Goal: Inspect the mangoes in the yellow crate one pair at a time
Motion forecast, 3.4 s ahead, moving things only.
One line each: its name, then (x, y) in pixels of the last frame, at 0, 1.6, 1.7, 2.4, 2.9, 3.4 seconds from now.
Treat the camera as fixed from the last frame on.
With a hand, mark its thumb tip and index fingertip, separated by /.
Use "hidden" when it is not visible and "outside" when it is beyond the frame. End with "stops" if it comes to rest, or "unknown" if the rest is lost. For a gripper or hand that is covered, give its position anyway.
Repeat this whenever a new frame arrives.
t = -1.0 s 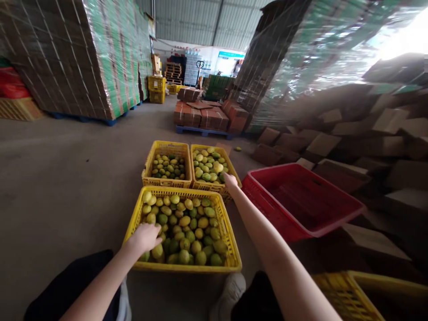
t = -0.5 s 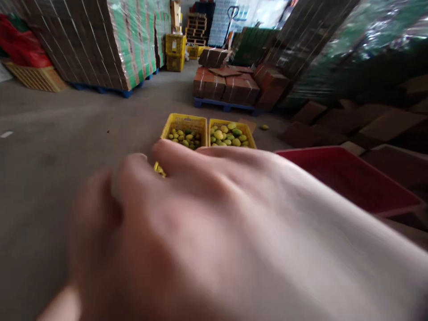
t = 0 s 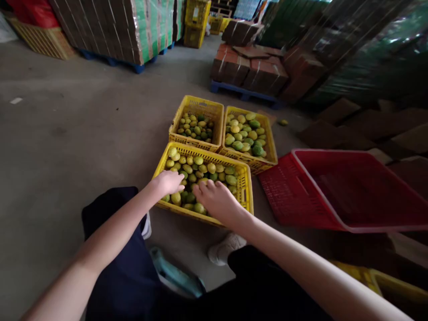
yellow mango: hidden (204, 174) (193, 172) (176, 175) (199, 168) (208, 163)
large yellow-green mango: (236, 210) (236, 210) (236, 210) (232, 208) (245, 177) (234, 172)
left hand: (182, 186)/(180, 182) (208, 181)/(205, 169) (193, 181)/(191, 171) (176, 185)/(174, 179) (213, 155)/(209, 163) (202, 145)/(208, 151)
right hand: (200, 201)/(191, 198) (224, 169)/(217, 179) (227, 184)/(225, 190) (229, 210)/(228, 207) (257, 170)/(237, 168) (246, 158)/(235, 161)

